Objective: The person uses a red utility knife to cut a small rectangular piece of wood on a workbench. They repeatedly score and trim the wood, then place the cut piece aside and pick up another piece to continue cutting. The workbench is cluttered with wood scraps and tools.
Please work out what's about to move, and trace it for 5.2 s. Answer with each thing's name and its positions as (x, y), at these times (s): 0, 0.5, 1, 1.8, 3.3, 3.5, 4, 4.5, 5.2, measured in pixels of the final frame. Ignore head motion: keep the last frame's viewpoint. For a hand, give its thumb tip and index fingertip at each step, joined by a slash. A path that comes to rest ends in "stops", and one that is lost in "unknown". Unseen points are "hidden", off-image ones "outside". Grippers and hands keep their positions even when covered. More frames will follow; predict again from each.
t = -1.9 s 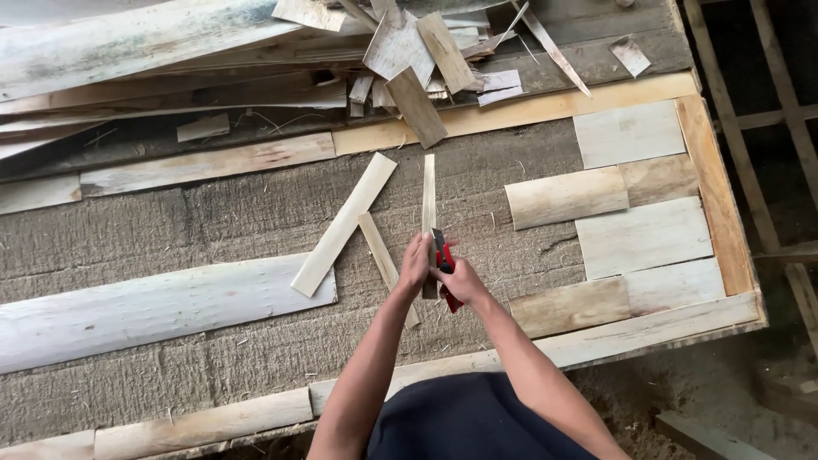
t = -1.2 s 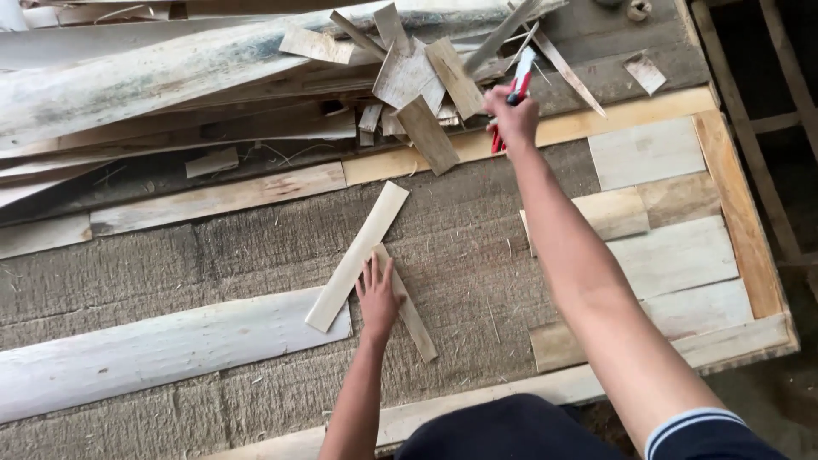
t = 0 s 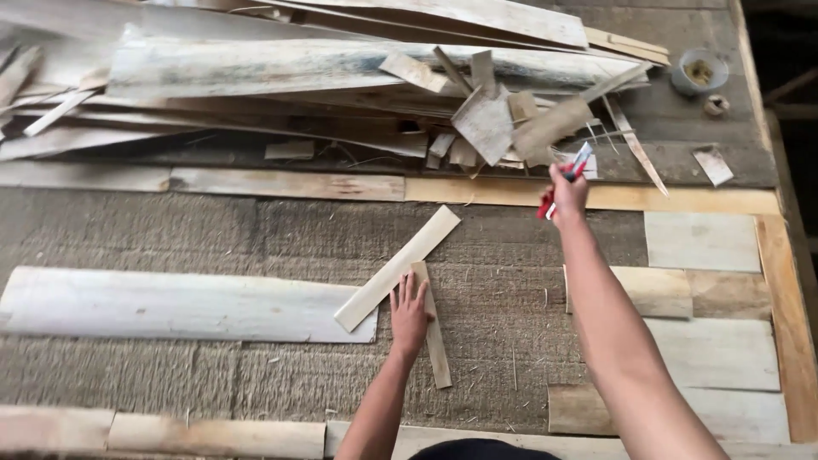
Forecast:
red utility knife: (566, 180) (449, 340) (442, 361) (497, 364) (443, 373) (443, 372) (448, 368) (460, 360) (480, 363)
short brown rectangular wood piece: (552, 126) (543, 142) stops
wider cream wood strip: (397, 267) (399, 268) (399, 272) (429, 310) (423, 319) (426, 319) (431, 317) (457, 301) (478, 302)
narrow tan wood strip: (432, 325) (428, 333) (426, 332) (488, 333) (448, 338) stops
long white veneer sheet: (189, 305) (189, 305) (189, 305) (189, 305) (189, 305) (188, 310) (181, 310) (209, 319) (259, 329)
left hand: (433, 321)/(427, 283) (374, 334)/(359, 314) (359, 334)/(347, 309) (419, 377)/(410, 368) (300, 334)/(301, 320) (254, 311)/(260, 294) (262, 290)/(261, 284) (293, 291)/(298, 284) (334, 304)/(332, 281)
right hand: (552, 165)/(556, 169) (427, 357)/(446, 349) (429, 383)/(444, 365) (479, 382)/(498, 364) (424, 374)/(434, 368) (426, 378)/(435, 371) (434, 371)/(439, 371) (448, 362)/(455, 351) (460, 355)/(476, 359)

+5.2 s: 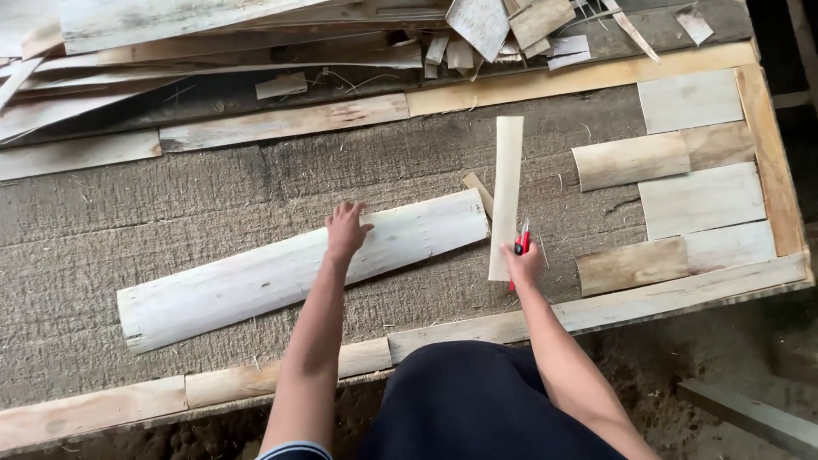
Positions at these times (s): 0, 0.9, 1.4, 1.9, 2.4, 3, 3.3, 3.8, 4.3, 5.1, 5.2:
red utility knife: (521, 248) (525, 215) (526, 229) (529, 238) (546, 238) (566, 221) (500, 218) (418, 251) (407, 251) stops
wider cream wood strip: (505, 198) (492, 176) stops
narrow tan wood strip: (487, 201) (487, 201) (501, 211) (510, 214) (527, 218) (537, 215) (465, 216) (388, 245) (380, 245) stops
long white veneer sheet: (304, 267) (308, 267) (318, 263) (332, 262) stops
left hand: (373, 227)/(365, 206) (364, 289)/(352, 224) (368, 288)/(356, 224) (378, 285)/(363, 220) (381, 282)/(366, 220) (381, 270)/(367, 224) (380, 266)/(369, 228) (372, 259)/(371, 237) (386, 257)/(376, 228) (382, 252)/(365, 236) (382, 257)/(365, 228)
right hand: (502, 245)/(517, 246) (497, 234)/(521, 219) (512, 248)/(524, 239) (526, 247)/(531, 242) (546, 246)/(552, 243) (566, 235)/(566, 229) (482, 232)/(486, 228) (403, 265)/(406, 258) (395, 266)/(397, 259) (393, 266)/(400, 263) (397, 270)/(402, 267)

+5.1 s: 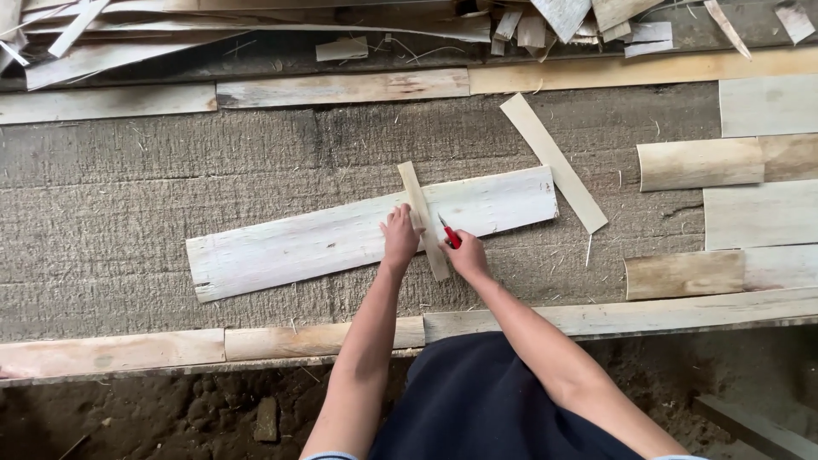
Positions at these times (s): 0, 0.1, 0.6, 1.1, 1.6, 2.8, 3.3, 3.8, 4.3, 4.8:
left hand: (425, 230)/(409, 212) (425, 235)/(412, 204) (428, 240)/(419, 206) stops

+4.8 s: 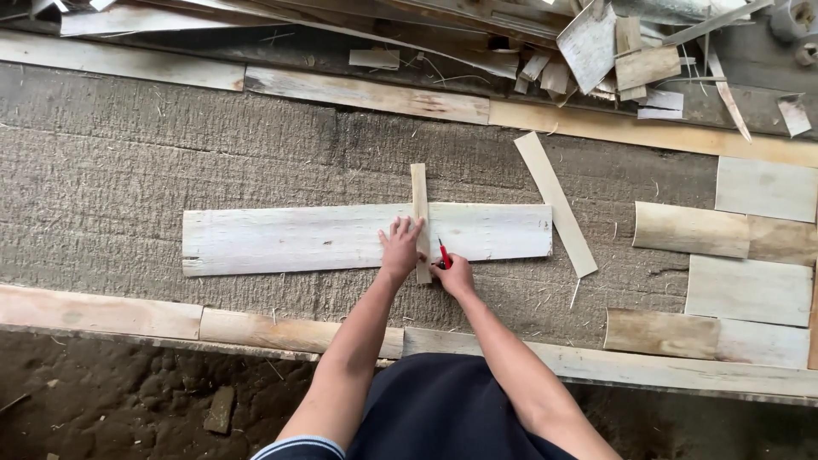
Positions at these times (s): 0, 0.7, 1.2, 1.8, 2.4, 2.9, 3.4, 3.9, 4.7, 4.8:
red utility knife: (445, 256) (444, 255) (444, 255) (444, 249) (438, 216) (448, 245) (447, 245) (448, 241) (431, 216) (430, 222)
right hand: (428, 271)/(433, 267) (429, 270)/(433, 265) (429, 270)/(433, 265) (432, 261)/(438, 261) (428, 225)/(435, 234) (432, 272)/(440, 264) (432, 272)/(440, 263) (429, 259)/(441, 258) (421, 232)/(429, 235) (424, 240)/(428, 243)

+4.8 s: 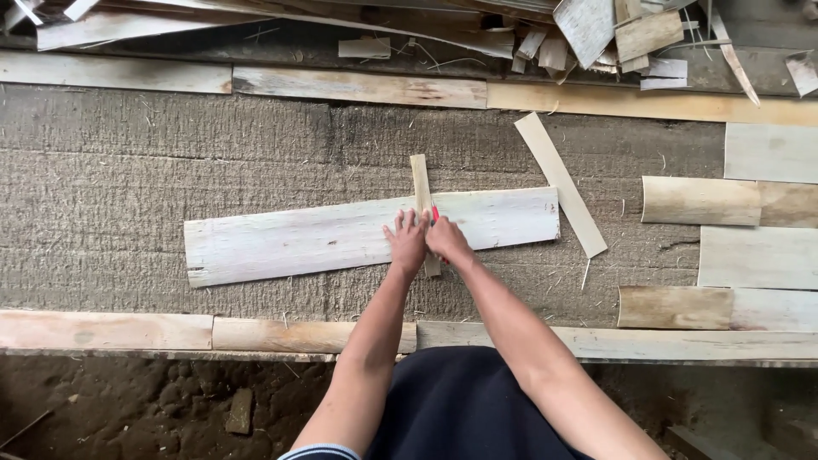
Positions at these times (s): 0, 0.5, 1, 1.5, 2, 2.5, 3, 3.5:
red utility knife: (435, 215) (442, 274) (439, 214) (433, 208) (441, 268) (448, 253) (438, 206) (437, 219)
right hand: (429, 233)/(434, 235) (429, 289)/(440, 289) (434, 227)/(440, 231) (425, 221)/(432, 228) (435, 278)/(444, 278) (437, 266)/(445, 272) (431, 218)/(438, 226) (422, 235)/(432, 240)

